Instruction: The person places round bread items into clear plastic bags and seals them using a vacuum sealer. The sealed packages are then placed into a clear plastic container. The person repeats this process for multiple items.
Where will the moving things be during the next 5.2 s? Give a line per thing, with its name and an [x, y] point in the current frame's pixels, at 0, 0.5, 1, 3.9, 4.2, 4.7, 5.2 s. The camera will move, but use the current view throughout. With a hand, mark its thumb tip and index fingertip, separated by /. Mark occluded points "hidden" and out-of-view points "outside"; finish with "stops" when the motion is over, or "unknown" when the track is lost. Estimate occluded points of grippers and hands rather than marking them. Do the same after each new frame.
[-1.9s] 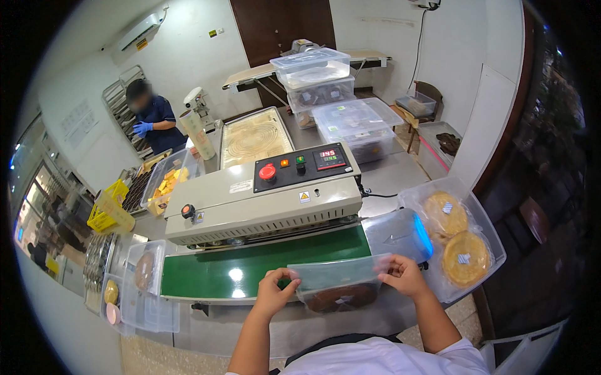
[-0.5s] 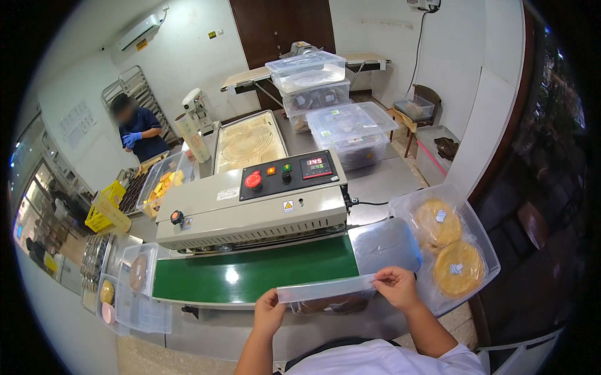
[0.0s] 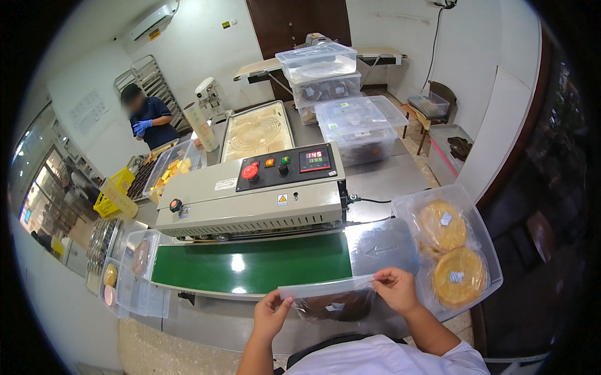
brown round bread in clear bag: [332, 305] [369, 284] [378, 264] [215, 264] [203, 268] [186, 266] [169, 266]
left hand: [290, 298]/[289, 294] [320, 253]/[322, 253] [330, 228]/[327, 228] [211, 286]/[220, 289] [197, 291]/[201, 291] [185, 287]/[192, 288] [168, 285]/[174, 285]
right hand: [374, 282]/[374, 279] [416, 244]/[418, 235] [407, 213]/[408, 208] [288, 360]/[315, 288] [310, 327]/[316, 317] [291, 335]/[304, 325] [297, 334]/[312, 325]

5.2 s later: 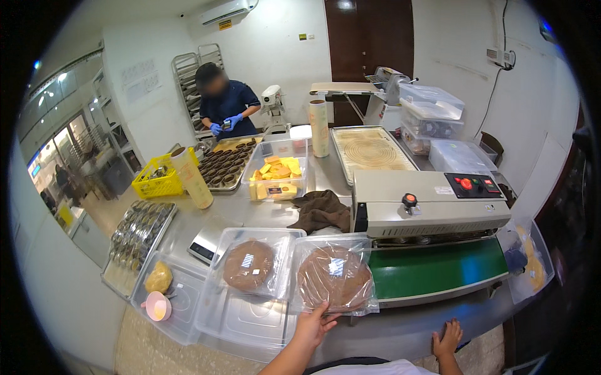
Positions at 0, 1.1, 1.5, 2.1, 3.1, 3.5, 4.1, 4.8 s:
brown round bread in clear bag: [334, 277] [245, 261] [260, 245] [250, 262] stops
golden round bread in clear bag: [534, 273] [534, 273] [534, 273] [534, 273] [524, 287] [526, 307] [527, 277] [542, 273]
left hand: [326, 303]/[326, 302] [267, 249]/[243, 244] [273, 242]/[263, 235] [409, 294]/[402, 289] [511, 312]/[515, 296] [515, 326]/[513, 323] [507, 267]/[508, 263] [509, 266]/[514, 263]
right hand: [435, 336]/[448, 324] [432, 342]/[446, 330] [478, 312]/[489, 302] [531, 272]/[530, 272] [516, 305]/[519, 301] [516, 326]/[514, 321] [538, 261]/[536, 261] [546, 247]/[547, 247]

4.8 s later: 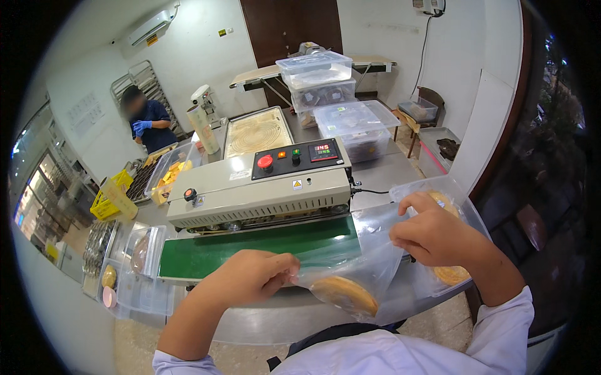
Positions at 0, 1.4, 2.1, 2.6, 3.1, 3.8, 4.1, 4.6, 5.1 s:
golden round bread in clear bag: [345, 294] [319, 323] [323, 320] [323, 322] [318, 324] stops
left hand: [279, 268]/[287, 265] [301, 350]/[299, 356] [276, 349]/[279, 349] [283, 349]/[284, 349] [285, 345]/[287, 348] [323, 347]/[284, 322] [330, 346]/[295, 320] [326, 345]/[292, 322] [341, 315]/[340, 304]
right hand: [404, 240]/[405, 241] [395, 326]/[396, 327] [394, 320]/[394, 322] [373, 301]/[378, 294] [332, 343]/[332, 312] [344, 345]/[340, 309] [317, 323]/[315, 299] [385, 344]/[396, 335] [386, 344]/[385, 342]

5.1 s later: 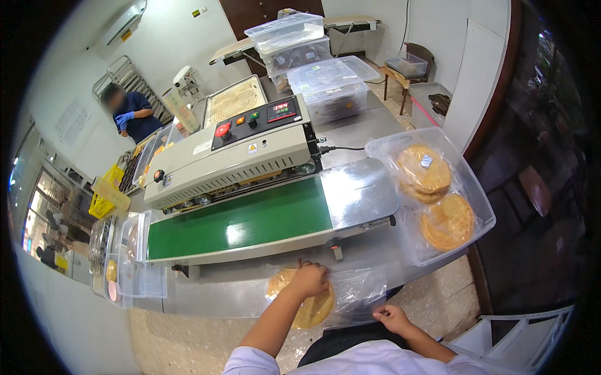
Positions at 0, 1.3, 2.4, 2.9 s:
golden round bread in clear bag: [301, 297] [310, 258] [303, 257] [296, 259]
left hand: [324, 284]/[323, 273] [267, 241]/[270, 242] [247, 218]/[252, 221] [244, 215]/[247, 216]
right hand: [374, 315]/[374, 313] [359, 216]/[354, 218] [347, 233]/[352, 213] [343, 234]/[345, 222]

